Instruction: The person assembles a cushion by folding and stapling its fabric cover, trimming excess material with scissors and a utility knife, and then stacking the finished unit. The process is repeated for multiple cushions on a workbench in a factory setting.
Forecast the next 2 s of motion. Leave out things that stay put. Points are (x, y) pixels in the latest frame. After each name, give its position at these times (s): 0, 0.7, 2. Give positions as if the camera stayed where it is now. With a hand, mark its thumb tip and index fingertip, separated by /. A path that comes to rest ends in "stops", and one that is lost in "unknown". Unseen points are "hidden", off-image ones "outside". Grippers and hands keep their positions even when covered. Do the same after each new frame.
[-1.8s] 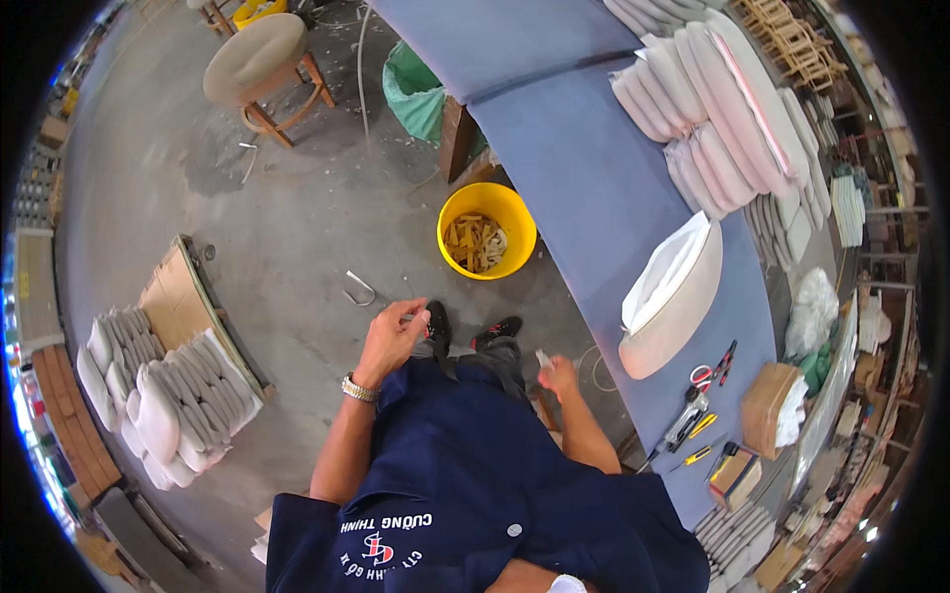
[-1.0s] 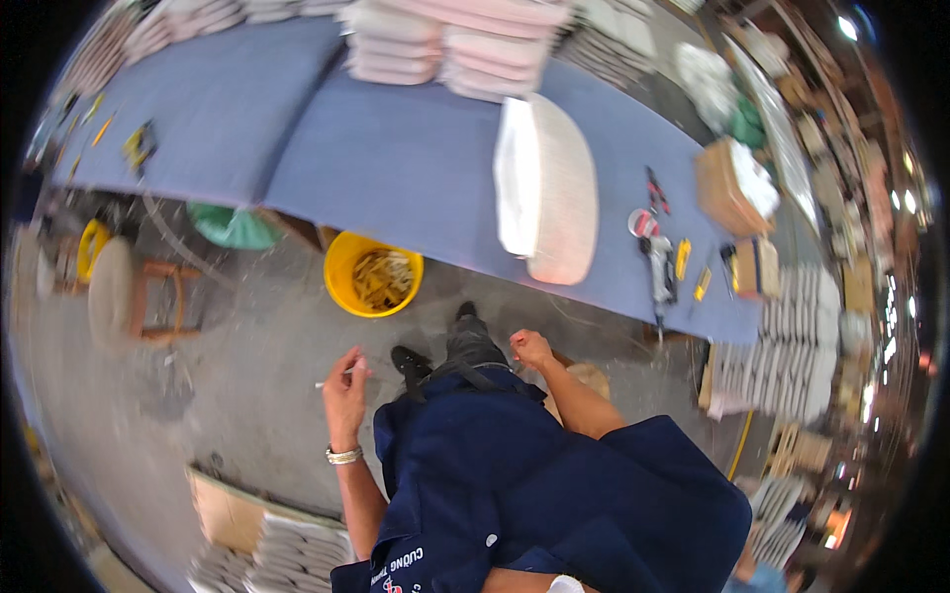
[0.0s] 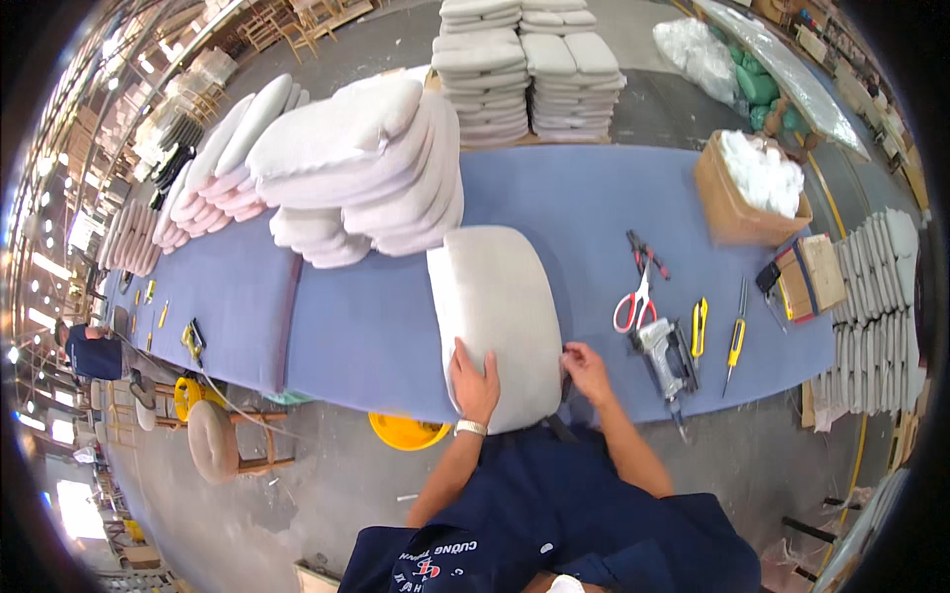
beige fabric-covered cushion: (497, 323) (509, 315) (506, 360)
left hand: (488, 352)/(451, 335) (478, 350)/(463, 346) (559, 406)/(550, 356)
right hand: (564, 358)/(566, 351) (538, 304)/(547, 305) (595, 286)/(567, 292)

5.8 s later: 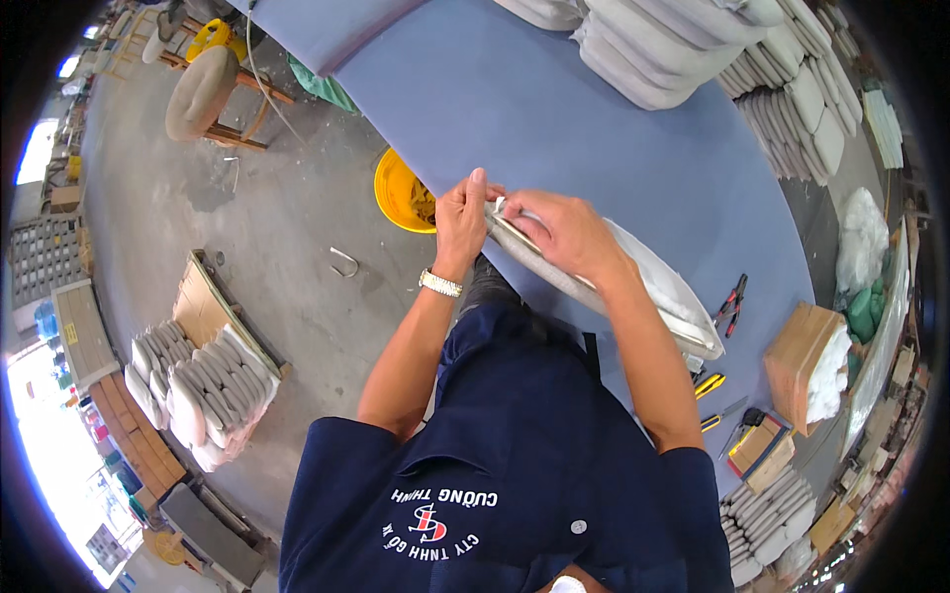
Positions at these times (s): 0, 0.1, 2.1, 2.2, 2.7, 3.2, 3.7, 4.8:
beige fabric-covered cushion: (612, 282) (609, 283) (551, 311) (551, 310) (585, 275) (595, 248) (589, 246) (596, 219)
left hand: (476, 172)/(496, 199) (476, 169)/(497, 197) (444, 240)/(464, 222) (431, 248)/(453, 230) (475, 222)/(475, 155) (486, 241)/(487, 191) (496, 217)/(487, 161) (502, 263)/(560, 219)
right hand: (514, 229)/(516, 219) (514, 223)/(515, 213) (579, 310)/(577, 296) (627, 303)/(625, 279) (701, 296)/(710, 288) (708, 283)/(695, 282) (690, 306)/(686, 296) (671, 316)/(699, 276)

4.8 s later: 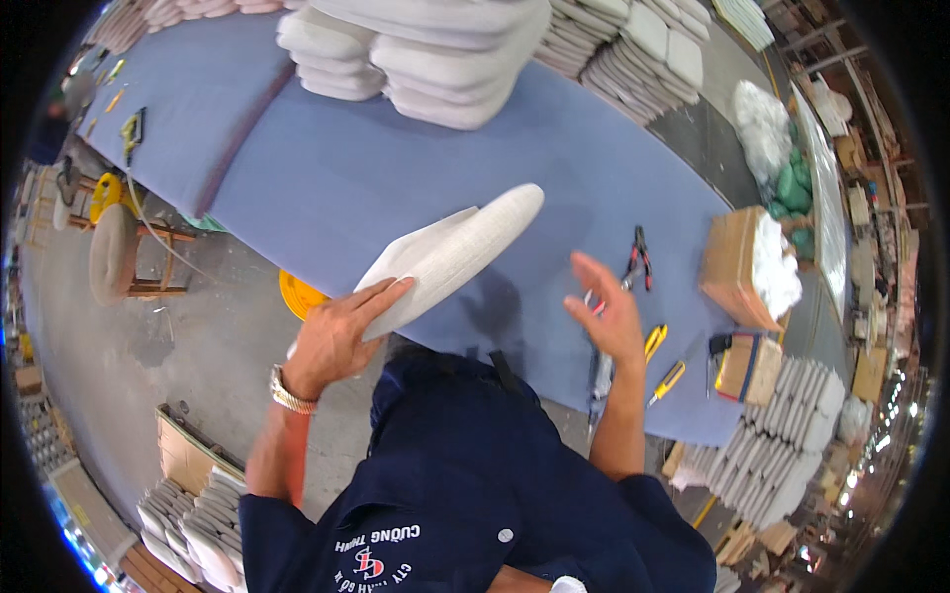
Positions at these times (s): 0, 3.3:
left hand: (382, 335)/(406, 278) (464, 269)/(453, 229)
right hand: (559, 308)/(571, 258) (545, 279)/(559, 260)

